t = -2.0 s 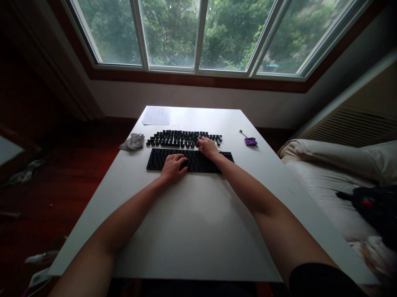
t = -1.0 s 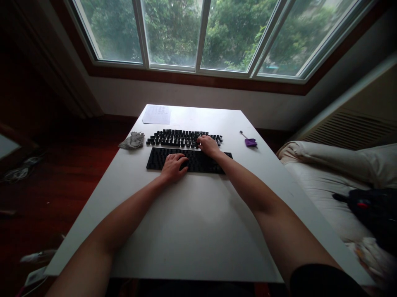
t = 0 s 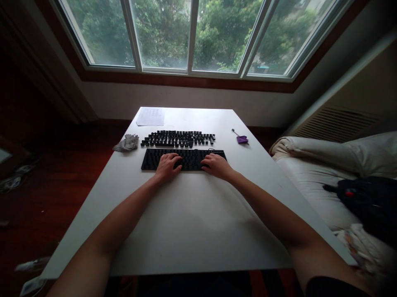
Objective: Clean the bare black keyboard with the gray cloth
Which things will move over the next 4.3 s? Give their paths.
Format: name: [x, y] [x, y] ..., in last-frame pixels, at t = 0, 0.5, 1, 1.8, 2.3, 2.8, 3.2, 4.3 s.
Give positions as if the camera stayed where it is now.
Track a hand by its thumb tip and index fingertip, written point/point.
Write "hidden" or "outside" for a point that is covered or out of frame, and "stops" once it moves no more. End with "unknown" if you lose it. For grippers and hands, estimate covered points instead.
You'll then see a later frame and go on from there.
wire keycap puller: hidden hidden [193, 174] [194, 169] [194, 168] [205, 163] [210, 157] [208, 160]
left hand: [180, 166]/[182, 160] [181, 166]/[181, 163] [183, 168]/[183, 169] [190, 167]/[192, 167] [191, 168]/[191, 164] [186, 166]/[189, 166] [187, 172]/[192, 167] [186, 171]/[190, 167]
right hand: [203, 167]/[202, 166] [192, 178]/[192, 179] [192, 179]/[191, 180] [198, 167]/[193, 171] [194, 172]/[192, 172] [204, 161]/[205, 163] [210, 156]/[210, 155] [207, 162]/[207, 160]

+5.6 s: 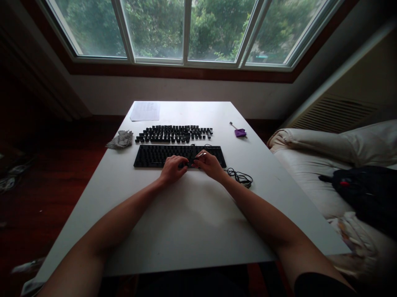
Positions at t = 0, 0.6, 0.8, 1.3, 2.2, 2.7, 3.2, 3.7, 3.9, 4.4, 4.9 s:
wire keycap puller: [198, 158] [198, 158] [198, 159] [198, 161] hidden hidden hidden hidden hidden [204, 146] [206, 150]
black keycap: [192, 163] [188, 161] [186, 160] [189, 162] [202, 146] [193, 137] [191, 139] stops
right hand: [194, 162]/[197, 160] [196, 158]/[200, 156] [197, 158]/[198, 158] [192, 165]/[191, 159] [202, 148]/[202, 145] [194, 140]/[194, 138] [192, 140]/[192, 138] [192, 140]/[192, 137] [193, 138]/[192, 135] [201, 144]/[202, 146] [206, 151]/[206, 151]

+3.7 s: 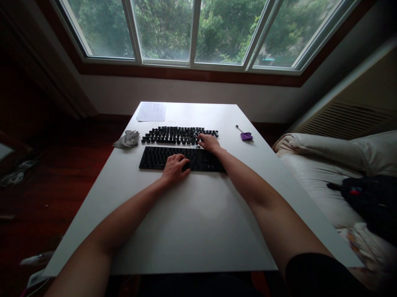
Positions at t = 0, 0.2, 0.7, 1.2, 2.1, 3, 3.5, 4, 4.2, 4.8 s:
wire keycap puller: hidden hidden [213, 149] [215, 153] [213, 160] [215, 156] [215, 159] [225, 155] [222, 158] [208, 164]
black keycap: hidden hidden hidden hidden [210, 165] [210, 165] [210, 164] [216, 162] [212, 163] [199, 167]
left hand: [189, 170]/[190, 162] [189, 170]/[190, 162] [189, 170]/[191, 162] [190, 170]/[191, 162] [190, 169]/[191, 161] [190, 169]/[191, 161] [190, 169]/[191, 161] [190, 169]/[191, 162] [191, 170]/[193, 161] [195, 169]/[197, 166]
right hand: [199, 143]/[199, 139] [200, 141]/[199, 138] [210, 148]/[210, 149] [214, 155]/[214, 154] [211, 164]/[213, 165] [213, 156]/[214, 156] [214, 163]/[214, 162] [224, 160]/[222, 158] [221, 162]/[219, 160] [207, 168]/[205, 166]

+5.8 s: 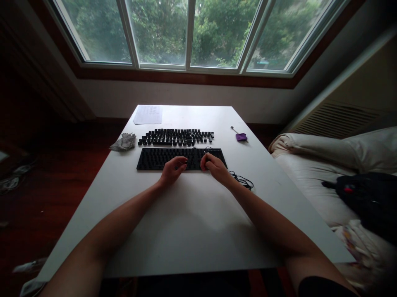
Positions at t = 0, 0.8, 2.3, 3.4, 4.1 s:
wire keycap puller: [207, 156] [199, 162] hidden [210, 153] [211, 154]
black keycap: [185, 164] [188, 165] [194, 142] stops
right hand: [205, 163]/[203, 165] [191, 166]/[190, 162] [195, 145]/[195, 142] [210, 152]/[210, 154] [209, 158]/[209, 158]

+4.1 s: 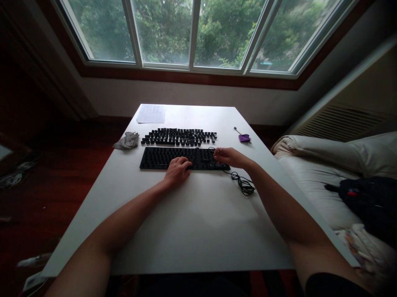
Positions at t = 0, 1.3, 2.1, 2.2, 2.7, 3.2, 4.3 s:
wire keycap puller: [216, 154] [207, 160] [202, 161] [200, 162] hidden hidden [214, 147]
black keycap: [213, 163] [196, 166] [189, 165] [191, 165] [202, 159] [204, 144] [206, 144]
right hand: [215, 158]/[215, 158] [204, 164]/[202, 163] [201, 164]/[201, 166] [198, 167]/[198, 165] [202, 161]/[202, 157] [205, 146]/[206, 143] [217, 146]/[212, 143]

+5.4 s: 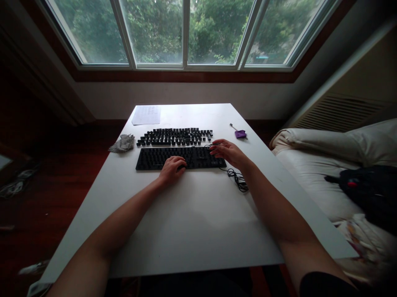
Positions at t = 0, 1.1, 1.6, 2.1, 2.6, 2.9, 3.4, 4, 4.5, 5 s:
wire keycap puller: [214, 146] [216, 149] [219, 154] [219, 156] [219, 159] [220, 160] [229, 162] [228, 162] [205, 172] [212, 173]
black keycap: hidden hidden [216, 165] [216, 165] [216, 165] [216, 165] [217, 165] [216, 166] [194, 171] [191, 172]
left hand: [184, 169]/[187, 167] [184, 169]/[187, 167] [184, 169]/[187, 167] [184, 170]/[187, 167] [184, 171]/[188, 167] [184, 171]/[188, 167] [184, 170]/[188, 166] [185, 170]/[187, 167] [194, 175]/[193, 172] [191, 174]/[191, 172]
right hand: [218, 146]/[215, 143] [218, 146]/[216, 147] [221, 152]/[219, 151] [219, 154]/[218, 153] [219, 160]/[217, 158] [219, 163]/[217, 161] [222, 161]/[221, 161] [221, 161]/[221, 162] [202, 173]/[201, 171] [210, 170]/[207, 171]

